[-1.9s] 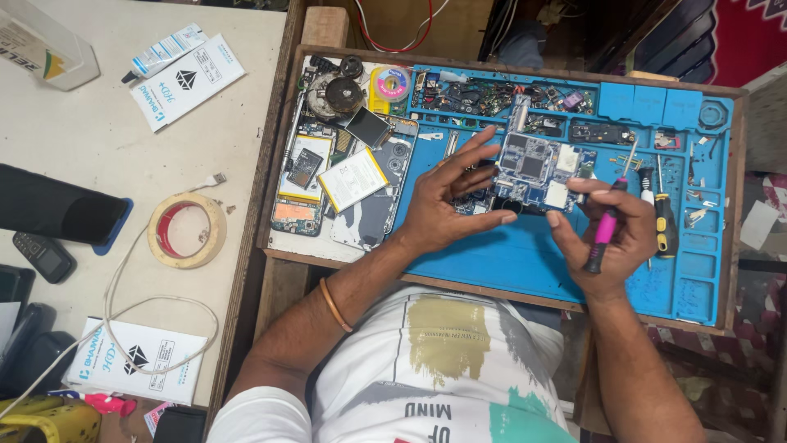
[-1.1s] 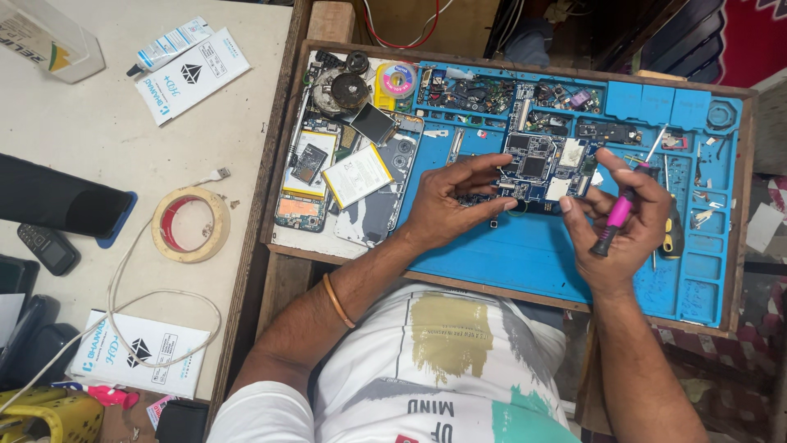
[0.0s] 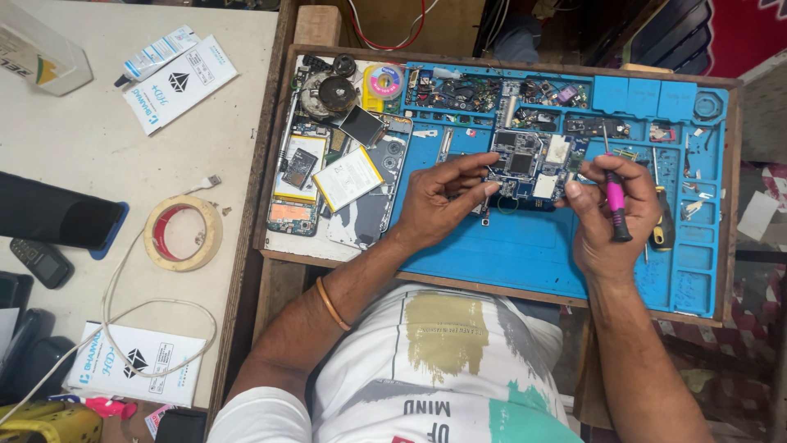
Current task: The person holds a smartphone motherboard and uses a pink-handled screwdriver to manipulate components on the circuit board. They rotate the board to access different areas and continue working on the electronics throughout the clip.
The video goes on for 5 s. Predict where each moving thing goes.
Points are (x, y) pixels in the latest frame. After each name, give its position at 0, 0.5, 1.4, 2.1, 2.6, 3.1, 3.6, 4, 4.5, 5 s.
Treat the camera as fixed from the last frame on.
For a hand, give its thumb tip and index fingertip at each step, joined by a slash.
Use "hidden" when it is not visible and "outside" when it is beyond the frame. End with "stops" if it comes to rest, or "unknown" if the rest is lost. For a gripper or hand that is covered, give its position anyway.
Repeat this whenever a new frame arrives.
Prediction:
blue circuit board: (536, 164) (540, 162) (535, 167) (532, 171) (533, 175) (533, 173) (534, 174) (532, 172) (521, 171) (521, 179)
pink-handled screwdriver: (615, 194) (618, 194) (607, 193) (589, 209) (588, 213) (590, 218) (586, 220) (584, 222) (584, 221) (577, 209)
left hand: (491, 192)/(494, 159) (494, 203)/(498, 161) (499, 208)/(501, 174) (493, 201)/(499, 169) (493, 205)/(497, 176) (493, 203)/(498, 171) (493, 207)/(498, 175) (494, 208)/(495, 180) (477, 179)/(477, 136) (479, 181)/(480, 140)
right hand: (573, 184)/(596, 164) (576, 182)/(603, 158) (579, 183)/(585, 161) (555, 201)/(562, 185) (546, 207)/(562, 188) (548, 212)/(562, 191) (541, 215)/(560, 189) (539, 214)/(558, 190) (527, 215)/(566, 178) (512, 223)/(583, 155)

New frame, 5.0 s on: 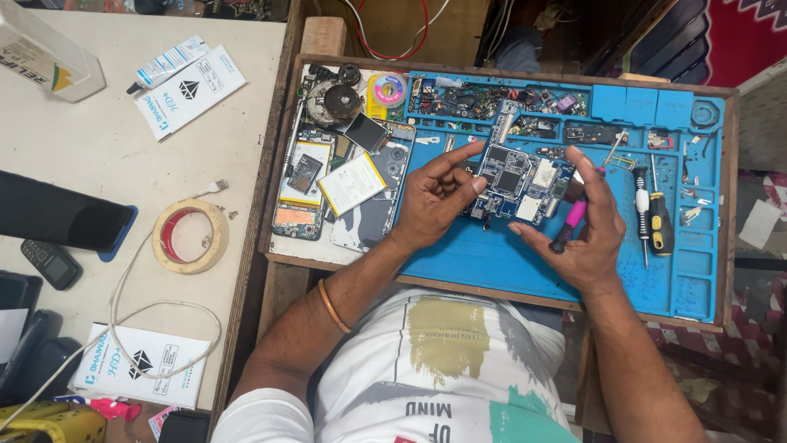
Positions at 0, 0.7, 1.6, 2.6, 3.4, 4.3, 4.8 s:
blue circuit board: (521, 183) (523, 189) (521, 198) (497, 212) (492, 214) (513, 199) (514, 202)
pink-handled screwdriver: (577, 213) (578, 220) (573, 223) (550, 230) (546, 231) (576, 215) (579, 218)
left hand: (480, 185)/(481, 145) (482, 187)/(485, 148) (477, 185)/(482, 159) (459, 165)/(465, 168) (468, 171)/(476, 167) (481, 189)/(486, 144) (481, 189)/(488, 147)
right hand: (513, 227)/(582, 160) (509, 230)/(582, 166) (509, 236)/(580, 172) (498, 251)/(540, 185) (497, 254)/(540, 185) (518, 240)/(578, 165) (516, 248)/(575, 168)

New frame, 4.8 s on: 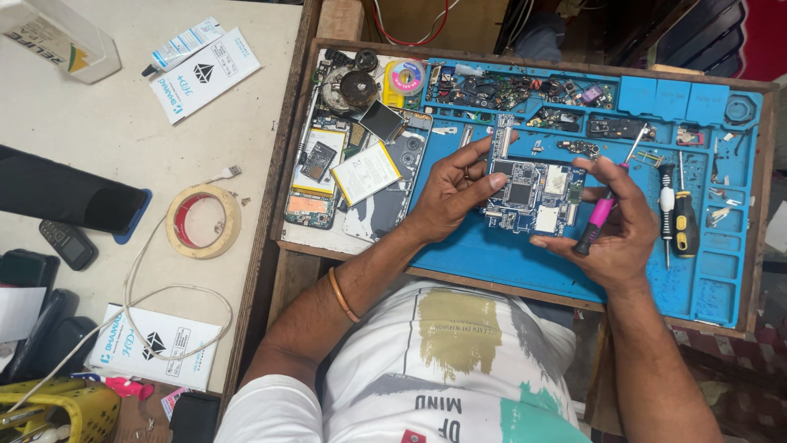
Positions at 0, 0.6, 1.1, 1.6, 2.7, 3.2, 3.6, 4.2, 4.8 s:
blue circuit board: (532, 193) (531, 194) (538, 187) (545, 182) (528, 182) (528, 186) (533, 187) (521, 200) (521, 200)
pink-handled screwdriver: (601, 212) (596, 218) (600, 225) (598, 221) (583, 197) (579, 197) (586, 199) (579, 210) (638, 194)
left hand: (499, 180)/(507, 136) (497, 178)/(505, 135) (509, 202)/(515, 187) (509, 190)/(513, 163) (502, 181)/(502, 130) (504, 186)/(506, 137) (509, 188)/(515, 153) (501, 171)/(517, 143) (512, 174)/(522, 171)
right hand: (533, 240)/(599, 159) (528, 242)/(590, 165) (564, 205)/(575, 195) (560, 204)/(587, 194) (535, 225)/(587, 150) (529, 229)/(584, 153) (533, 229)/(590, 157) (525, 241)/(576, 166) (570, 223)/(660, 156)

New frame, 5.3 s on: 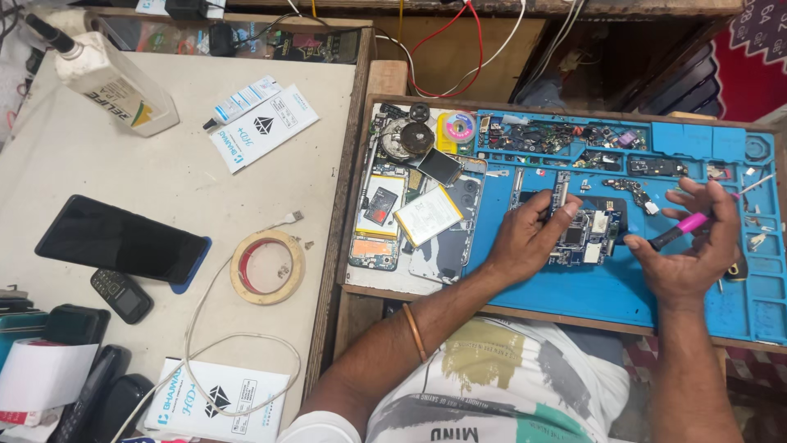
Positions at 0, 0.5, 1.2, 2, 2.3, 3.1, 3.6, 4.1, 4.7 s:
blue circuit board: (580, 235) (577, 224) (576, 207) (575, 212) (574, 207) (568, 191) (564, 187) (560, 192) (564, 202)
pink-handled screwdriver: (692, 221) (704, 228) (724, 225) (715, 222) (724, 220) (744, 215) (763, 215) (785, 207) (760, 225)
left hand: (572, 207)/(576, 207) (553, 194)/(568, 193) (537, 179)/(560, 174) (537, 186)/(558, 182) (541, 184)/(558, 176) (529, 180)/(550, 164) (524, 179)/(543, 165) (534, 179)/(544, 166) (562, 192)/(556, 171)
right hand: (623, 240)/(711, 187) (630, 243)/(725, 193) (655, 237)/(748, 191) (651, 235)/(732, 186) (659, 233)/(742, 184) (688, 225)/(761, 178) (715, 223)/(776, 181) outside/(774, 179) (762, 216)/(718, 209)

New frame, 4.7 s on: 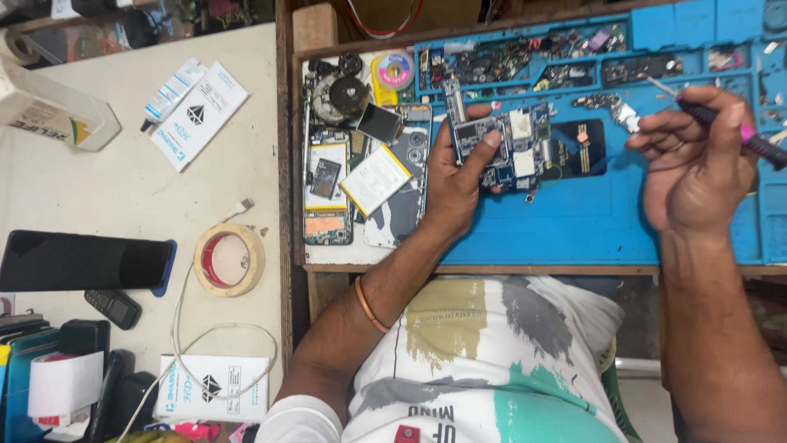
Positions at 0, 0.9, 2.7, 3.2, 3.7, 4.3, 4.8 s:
blue circuit board: (500, 146) (506, 136) (511, 173) (513, 143) (491, 104) (495, 127) (495, 126)
pink-handled screwdriver: (735, 130) (729, 118) hidden hidden hidden (570, 114) (571, 116)
left hand: (494, 136)/(489, 111) (480, 130)/(487, 104) (496, 169)/(502, 141) (492, 140)/(496, 113) (481, 115)/(468, 77) (490, 138)/(456, 88) (492, 131)/(487, 110)
right hand: (737, 121)/(688, 119) (783, 114)/(695, 109) unknown

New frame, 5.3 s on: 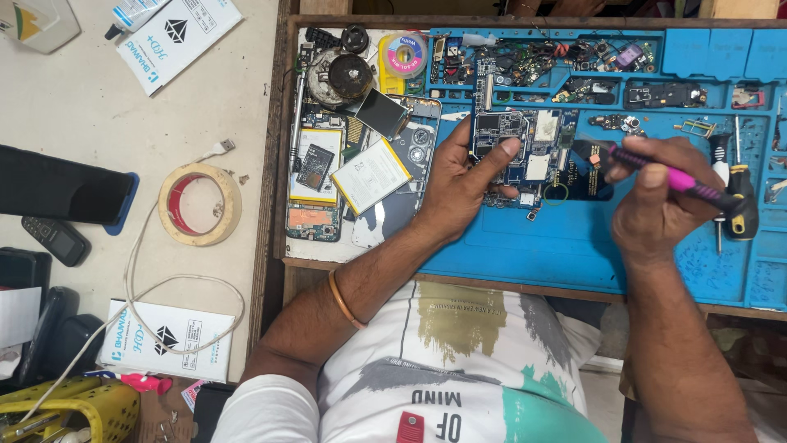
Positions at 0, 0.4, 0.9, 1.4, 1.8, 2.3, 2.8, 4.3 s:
blue circuit board: (521, 143) (522, 138) (519, 134) (515, 134) (514, 129) (506, 123) (500, 116) (491, 110)
pink-handled screwdriver: (674, 178) (622, 190) (606, 190) (608, 199) (612, 189) (653, 176) (633, 188) (579, 198)
left hand: (510, 145)/(514, 128) (504, 142)/(514, 123) (496, 135)/(509, 123) (494, 133)/(505, 119) (494, 130)/(504, 116) (484, 125)/(493, 110) (478, 116)/(487, 97) (470, 118)/(479, 94)
right hand: (649, 165)/(636, 143) (588, 166)/(594, 147) (572, 171)/(576, 159) (573, 176)/(574, 164) (577, 167)/(581, 155) (624, 148)/(621, 138) (599, 160)/(598, 148) (559, 171)/(562, 161)

